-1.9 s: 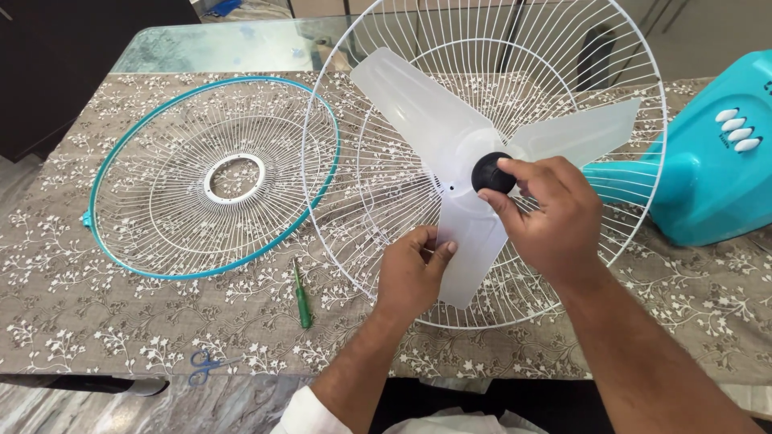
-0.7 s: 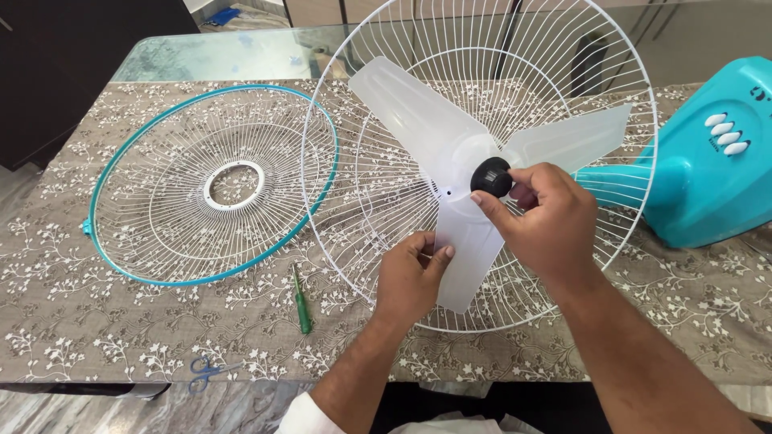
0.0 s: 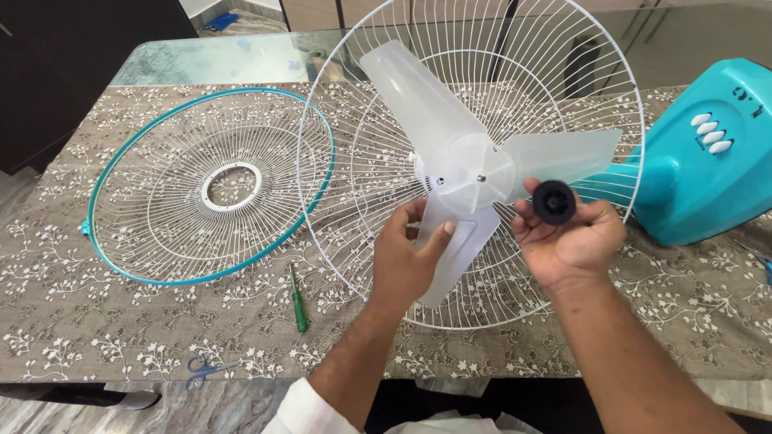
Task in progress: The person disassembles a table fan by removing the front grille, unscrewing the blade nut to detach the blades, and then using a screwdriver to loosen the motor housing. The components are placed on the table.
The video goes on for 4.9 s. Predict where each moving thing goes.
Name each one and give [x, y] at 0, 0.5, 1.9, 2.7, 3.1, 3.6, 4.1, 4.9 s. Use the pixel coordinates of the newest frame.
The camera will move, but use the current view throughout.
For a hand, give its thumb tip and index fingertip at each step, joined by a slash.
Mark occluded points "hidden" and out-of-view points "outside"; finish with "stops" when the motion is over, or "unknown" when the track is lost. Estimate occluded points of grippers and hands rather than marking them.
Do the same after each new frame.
black blade nut: [554, 201] [509, 240] hidden [515, 237] [471, 255] [396, 285] [354, 304] [339, 296]
translucent three-blade fan rotor: [476, 174] [476, 173] [494, 177] [503, 135] [326, 103] [242, 151] [223, 187] [210, 203]
left hand: [451, 225]/[429, 204] [470, 193]/[448, 178] [492, 186]/[485, 188] [436, 257]/[440, 265] [327, 245]/[339, 254] [239, 287]/[257, 292] [219, 276]/[231, 266] [349, 324]/[332, 275]
right hand: [581, 200]/[548, 180] [524, 204]/[505, 219] [518, 205]/[477, 188] [484, 222]/[479, 210] [442, 249]/[442, 255] [394, 281]/[380, 269] [340, 300]/[343, 288] [344, 310]/[347, 277]

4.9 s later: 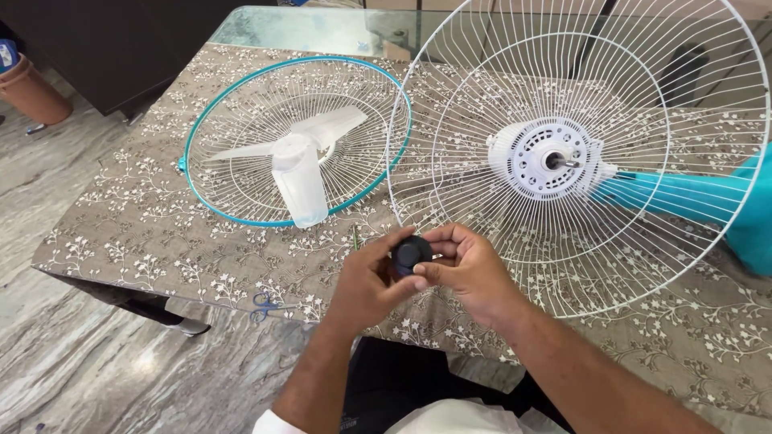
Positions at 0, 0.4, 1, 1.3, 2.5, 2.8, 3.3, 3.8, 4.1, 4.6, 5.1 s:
black blade nut: [411, 254] [352, 252] [326, 253] stops
left hand: [420, 280]/[408, 233] [378, 263]/[354, 234] [348, 243]/[332, 235] [410, 233]/[384, 209] [431, 222]/[431, 196] [429, 222]/[430, 198] [426, 220]/[432, 198] [423, 231]/[403, 201] [424, 229]/[404, 197] [420, 229]/[402, 197] [422, 228]/[408, 196]
right hand: [417, 267]/[421, 238] [415, 274]/[410, 258] [459, 245]/[458, 244] [524, 212]/[537, 205] [534, 191]/[546, 149] [532, 187]/[541, 153] [554, 187]/[540, 161] [528, 175]/[571, 152] [541, 179]/[560, 146] [546, 177]/[579, 141] [554, 180]/[562, 148]

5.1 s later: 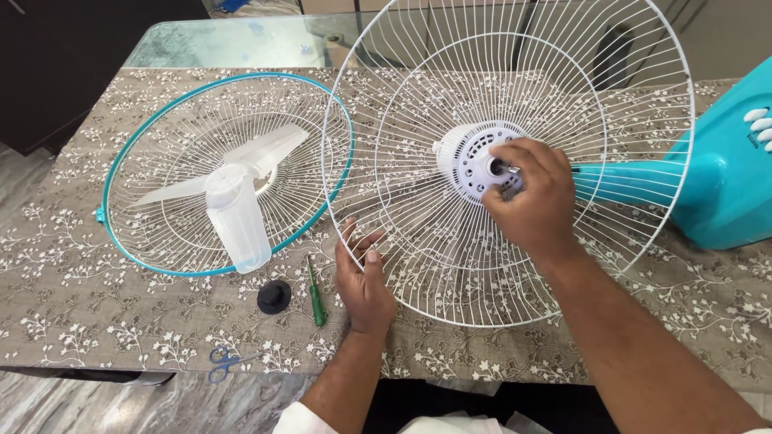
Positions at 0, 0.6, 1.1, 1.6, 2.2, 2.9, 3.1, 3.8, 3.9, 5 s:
right hand: [496, 185]/[498, 153] [479, 183]/[512, 153] [493, 172]/[533, 139] [503, 182]/[500, 145] [477, 176]/[511, 151] [474, 180]/[508, 155] [493, 185]/[498, 147] [496, 185]/[496, 148] [502, 182]/[500, 145] [478, 191]/[509, 148]

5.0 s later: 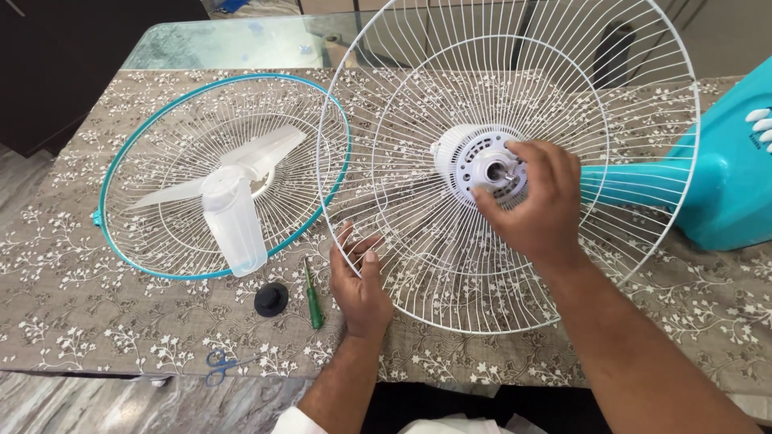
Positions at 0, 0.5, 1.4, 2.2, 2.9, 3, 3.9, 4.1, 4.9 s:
right hand: [478, 194]/[509, 152] [492, 194]/[488, 167] [482, 193]/[514, 154] [473, 189]/[512, 156] [476, 191]/[503, 157] [486, 195]/[496, 170] [488, 199]/[490, 172] [485, 196]/[495, 164] [502, 194]/[492, 166]

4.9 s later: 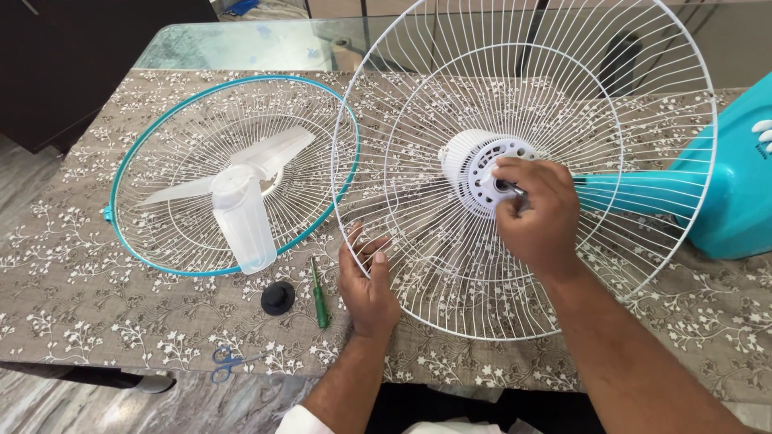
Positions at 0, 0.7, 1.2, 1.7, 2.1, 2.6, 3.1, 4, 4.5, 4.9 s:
right hand: [510, 196]/[501, 168] [487, 200]/[499, 168] [478, 199]/[517, 165] [509, 200]/[497, 169] [478, 196]/[521, 163] [506, 196]/[513, 160] [496, 199]/[510, 158] [495, 202]/[509, 160] [481, 203]/[521, 162] [493, 203]/[502, 167]

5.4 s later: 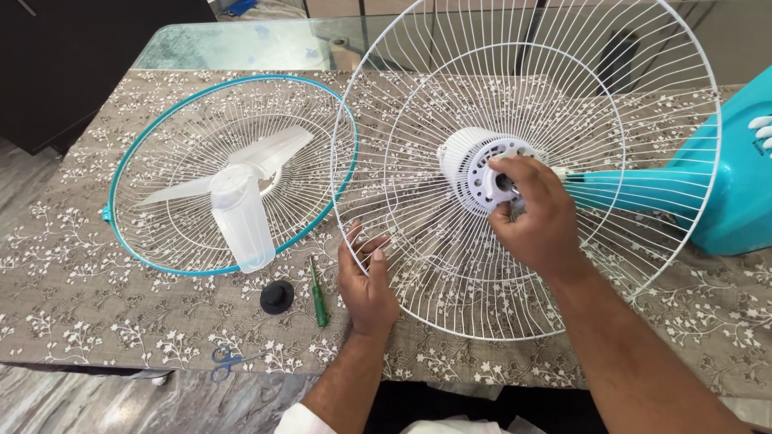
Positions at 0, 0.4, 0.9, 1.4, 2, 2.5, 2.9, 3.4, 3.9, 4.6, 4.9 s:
white plastic grille lock nut: [501, 182] [498, 184] [507, 182] [522, 192] [522, 211] [564, 195] [544, 248] [526, 262] [523, 272] [534, 297] [529, 280]
white wire rear grille: [502, 176] [503, 177] [507, 181] [511, 183] [515, 186] [515, 186] [519, 188] [518, 194] [527, 221] [536, 250] [540, 231]
left hand: [378, 254]/[360, 225] [376, 254]/[361, 226] [379, 257]/[361, 226] [380, 261]/[363, 227] [373, 265]/[363, 224] [373, 263]/[362, 224] [375, 262]/[362, 225] [379, 263]/[385, 231] [376, 286]/[391, 254] [376, 293]/[390, 264] [375, 290]/[389, 261]
right hand: [498, 200]/[496, 162] [501, 199]/[490, 161] [500, 197]/[508, 154] [518, 202]/[523, 164] [517, 216]/[513, 213] [539, 177]/[548, 184] [529, 212]/[510, 242] [525, 218]/[513, 233] [530, 231]/[514, 239] [530, 252]/[514, 258] [497, 281]/[508, 264]

